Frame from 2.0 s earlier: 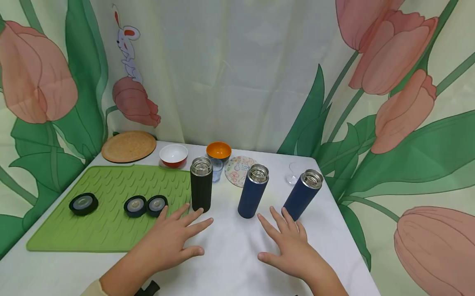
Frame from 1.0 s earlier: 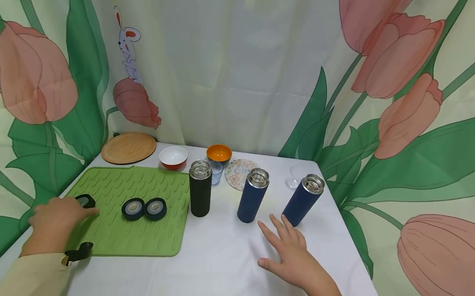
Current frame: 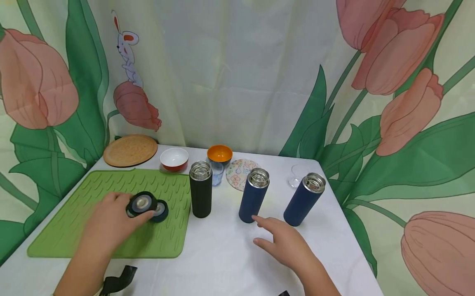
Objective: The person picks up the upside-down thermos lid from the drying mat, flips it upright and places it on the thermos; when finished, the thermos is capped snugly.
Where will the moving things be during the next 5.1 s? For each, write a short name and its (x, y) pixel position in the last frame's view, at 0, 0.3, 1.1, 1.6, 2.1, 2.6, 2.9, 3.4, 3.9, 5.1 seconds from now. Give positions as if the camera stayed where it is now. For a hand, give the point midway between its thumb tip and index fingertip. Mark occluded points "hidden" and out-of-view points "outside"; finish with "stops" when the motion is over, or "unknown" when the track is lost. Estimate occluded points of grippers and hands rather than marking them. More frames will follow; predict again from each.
black thermos lid: (142, 204) (197, 218) (224, 224) (226, 218) (222, 222) (224, 219) (223, 212) (225, 212) (207, 209) (196, 202)
left hand: (145, 207) (198, 220) (227, 230) (225, 222) (221, 213) (226, 219) (226, 214) (228, 215) (212, 212) (200, 203)
right hand: (254, 231) (241, 223) (226, 226) (228, 220) (228, 222) (230, 218) (231, 213) (228, 216) (222, 210) (203, 183)

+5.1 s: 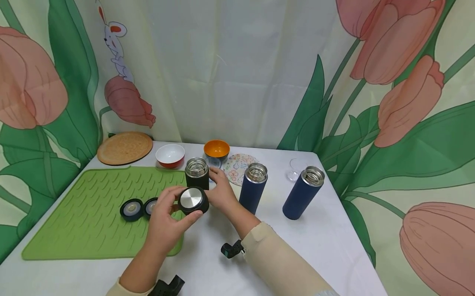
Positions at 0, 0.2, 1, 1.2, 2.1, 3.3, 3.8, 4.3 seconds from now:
black thermos lid: (193, 201) (191, 194) (194, 162) stops
left hand: (198, 201) (195, 194) (198, 161) stops

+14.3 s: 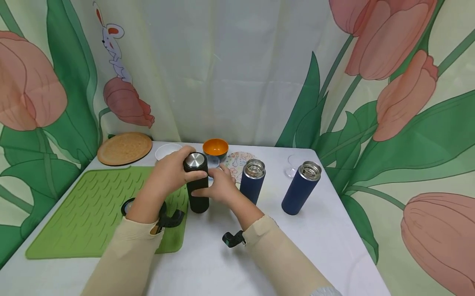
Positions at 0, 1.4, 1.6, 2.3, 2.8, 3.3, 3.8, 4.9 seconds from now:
left hand: (203, 165) (201, 165) (202, 165) (200, 165) (190, 175) (167, 193) (129, 200) (132, 211)

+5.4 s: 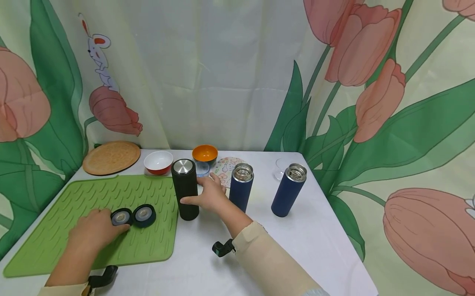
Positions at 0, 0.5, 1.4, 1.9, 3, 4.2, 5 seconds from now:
dark blue thermos lid: (121, 218) (118, 220) (143, 211) (162, 217) (184, 222) (201, 229) (205, 220)
left hand: (120, 221) (116, 224) (142, 214) (163, 221) (185, 223) (203, 232) (201, 229)
right hand: (189, 189) (190, 189) (190, 188) (190, 188) (202, 206) (206, 229) (207, 223)

